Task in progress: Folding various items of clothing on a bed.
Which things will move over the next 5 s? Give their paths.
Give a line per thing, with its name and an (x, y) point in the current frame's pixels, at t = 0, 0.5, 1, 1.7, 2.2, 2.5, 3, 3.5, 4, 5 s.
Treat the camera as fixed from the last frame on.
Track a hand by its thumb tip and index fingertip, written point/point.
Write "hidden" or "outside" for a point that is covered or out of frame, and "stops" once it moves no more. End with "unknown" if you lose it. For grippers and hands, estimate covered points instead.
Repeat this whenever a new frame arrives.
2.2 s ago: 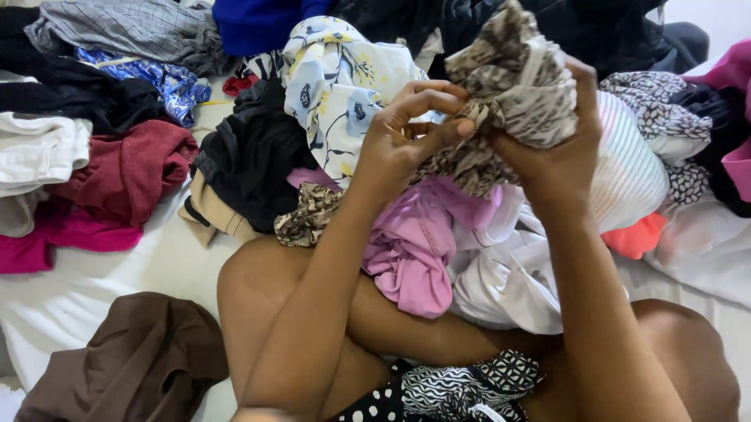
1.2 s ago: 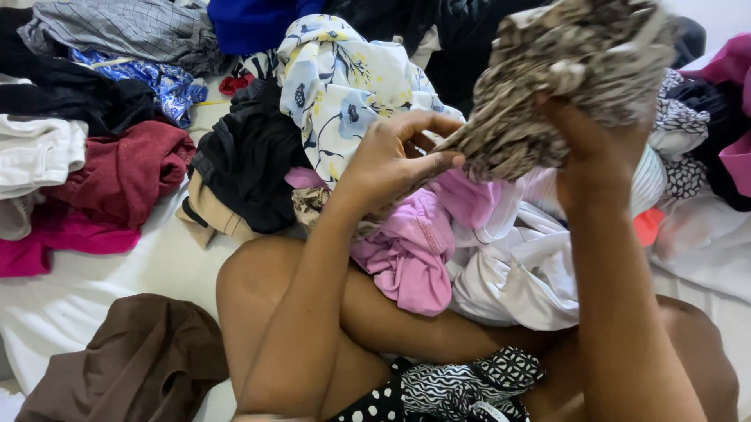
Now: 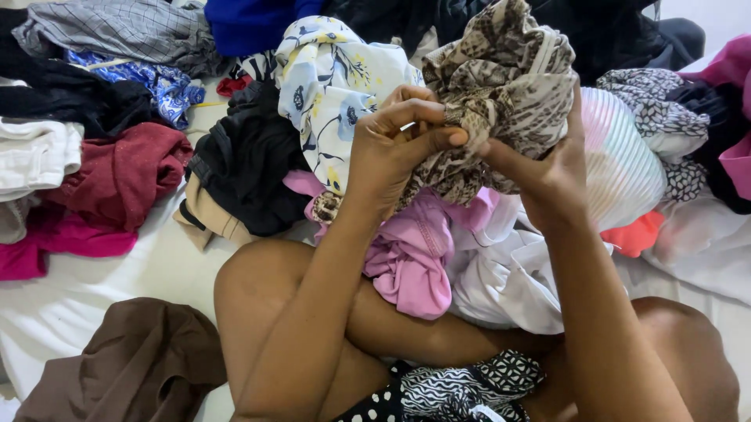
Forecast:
brown and cream patterned garment: (493, 103) (513, 94) (624, 83) (489, 102) (454, 137) (455, 158) (459, 167) (472, 172) (448, 177) (448, 177)
left hand: (455, 138)/(445, 121) (469, 142)/(449, 97) (472, 182)/(475, 174) (359, 91)/(470, 135) (430, 133)/(453, 136) (421, 142)/(431, 149) (438, 144)/(418, 87) (479, 238)/(462, 110) (465, 243)/(445, 115) (478, 228)/(430, 102)
right hand: (481, 149)/(527, 71) (488, 137)/(518, 85) (634, 81)/(709, 40) (461, 139)/(531, 70) (453, 202)/(444, 152) (448, 200)/(488, 76) (458, 188)/(491, 110) (465, 225)/(499, 110) (452, 191)/(479, 124) (449, 174)/(480, 107)

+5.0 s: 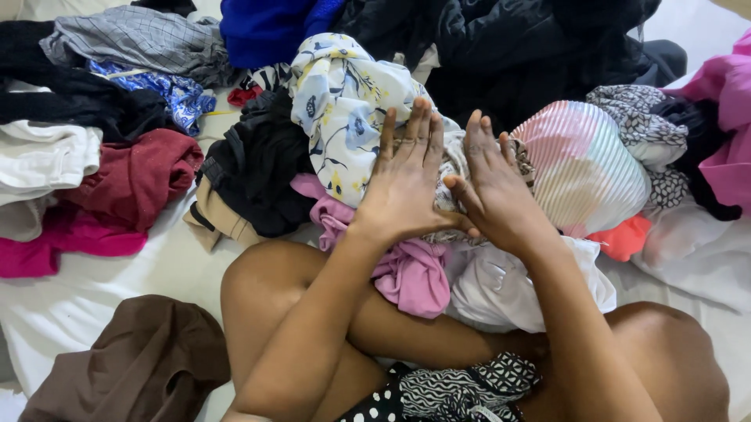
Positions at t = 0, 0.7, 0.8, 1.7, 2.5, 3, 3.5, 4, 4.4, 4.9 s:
white denim shorts: (47, 156) (47, 156) (47, 156) (47, 156) (47, 156) (47, 156) (30, 153) (38, 150) (47, 151) (67, 146)
left hand: (475, 231)/(430, 110) (455, 234)/(418, 119) (437, 218)/(403, 111) (222, 209)/(161, 113) (31, 195)/outside outside outside outside outside (10, 199)/outside
right hand: (447, 178)/(477, 115) (426, 172)/(450, 110) (411, 169)/(433, 103) (150, 168)/(139, 92) (6, 181)/outside (48, 184)/outside (58, 171)/(6, 128) (79, 157)/(20, 137) (80, 167)/(21, 141) (92, 158)/(28, 125)

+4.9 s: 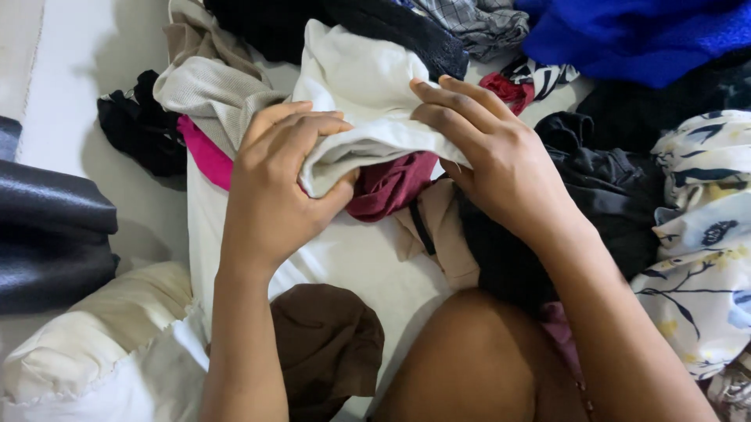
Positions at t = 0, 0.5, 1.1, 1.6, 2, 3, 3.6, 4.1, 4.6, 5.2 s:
white denim shorts: (361, 103) (402, 124) (466, 143) (548, 197) (621, 244) outside outside outside outside outside
left hand: (349, 176)/(343, 130) (354, 166)/(345, 107) (434, 194)/(418, 165) (519, 265)/(514, 204) (579, 313)/(571, 259) outside outside outside outside outside
right hand: (437, 166)/(418, 112) (480, 177)/(465, 124) (548, 208)/(539, 162) (637, 241)/(648, 205) (694, 282)/(728, 251) outside outside outside outside outside

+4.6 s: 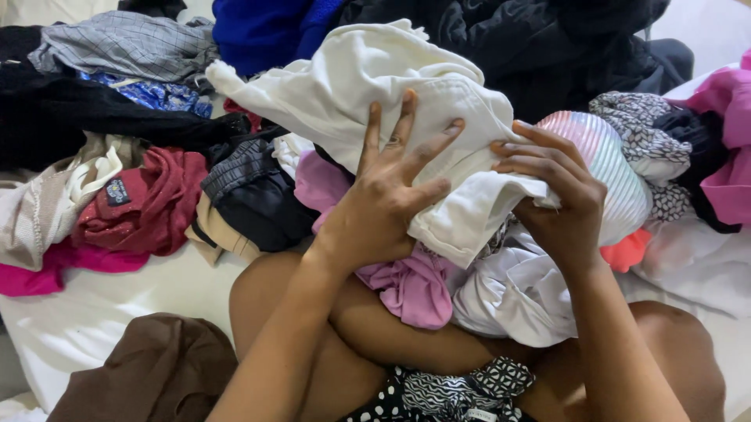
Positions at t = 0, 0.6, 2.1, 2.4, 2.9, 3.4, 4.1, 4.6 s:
white denim shorts: (411, 129) (462, 130) (502, 161) (511, 170) (501, 168) (509, 176) (511, 190) (513, 165)
left hand: (422, 209)/(442, 196) (459, 221)/(485, 190) (463, 157)/(497, 52) (472, 165)/(515, 111) (446, 202)/(466, 157) (469, 223)/(448, 194) (475, 227)/(477, 190) (474, 208)/(471, 179)
right hand: (495, 184)/(499, 163) (527, 206)/(534, 182) (527, 250)/(533, 221) (535, 254)/(541, 231) (526, 257)/(536, 228) (539, 249)/(628, 204) (596, 249)/(566, 211) (560, 211)/(587, 188)

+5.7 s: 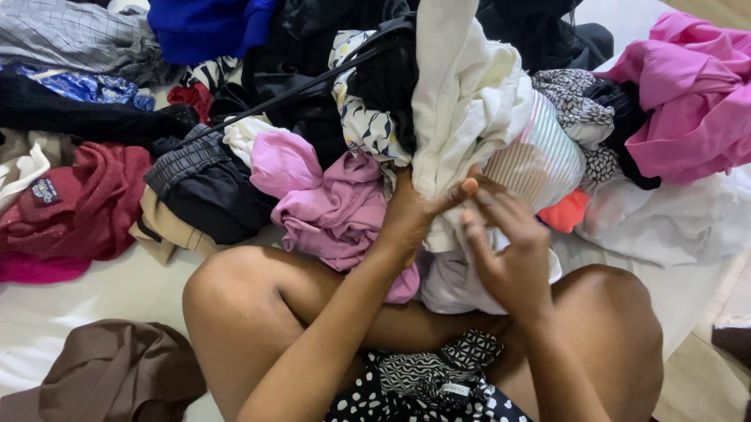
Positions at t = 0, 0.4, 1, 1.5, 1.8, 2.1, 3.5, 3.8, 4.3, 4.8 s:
white denim shorts: (464, 123) (471, 132) (470, 129) (469, 129) (467, 127) (470, 126) (476, 150) (478, 146) (471, 141) (462, 147)
left hand: (469, 189)/(453, 152) (481, 207)/(459, 167) (458, 200)/(427, 169) (455, 208)/(421, 165) (450, 207)/(436, 167) (446, 202)/(427, 169) (482, 161)/(468, 133) (482, 132)/(463, 119) (452, 115)/(454, 110) (452, 98)/(448, 88)
right hand: (465, 222)/(474, 183) (546, 85)/(543, 98) (531, 58)/(532, 54) (572, 29)/(552, 33) (562, 100)/(554, 92) (515, 150)/(509, 141) (486, 145)/(489, 110) (486, 135)/(485, 97) (520, 79)/(490, 69) (513, 86)/(490, 75)

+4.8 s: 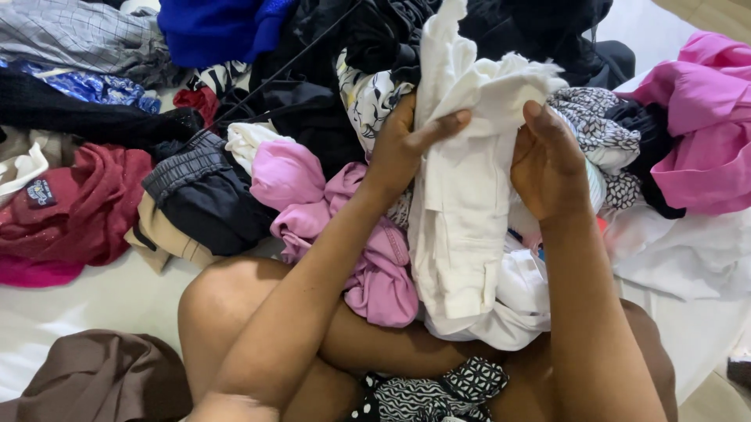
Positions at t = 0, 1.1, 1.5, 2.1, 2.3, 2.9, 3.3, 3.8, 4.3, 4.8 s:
white denim shorts: (469, 170) (463, 184) (464, 194) (475, 187) (469, 188) (470, 182) (503, 136) (509, 113) (489, 129) (476, 134)
left hand: (461, 119)/(457, 105) (442, 142)/(449, 97) (441, 99)/(452, 90) (472, 178)/(473, 98) (464, 178)/(467, 93) (466, 163)/(454, 79) (482, 162)/(472, 106) (488, 168)/(476, 116) (466, 147)/(460, 118) (425, 121)/(465, 128)
right hand: (529, 109)/(503, 94) (493, 135)/(495, 88) (493, 131)/(489, 124) (609, 86)/(511, 80) (536, 138)/(491, 104) (500, 147)/(496, 113) (546, 109)/(551, 65) (536, 106)/(586, 42) (490, 124)/(564, 87) (517, 112)/(535, 124)

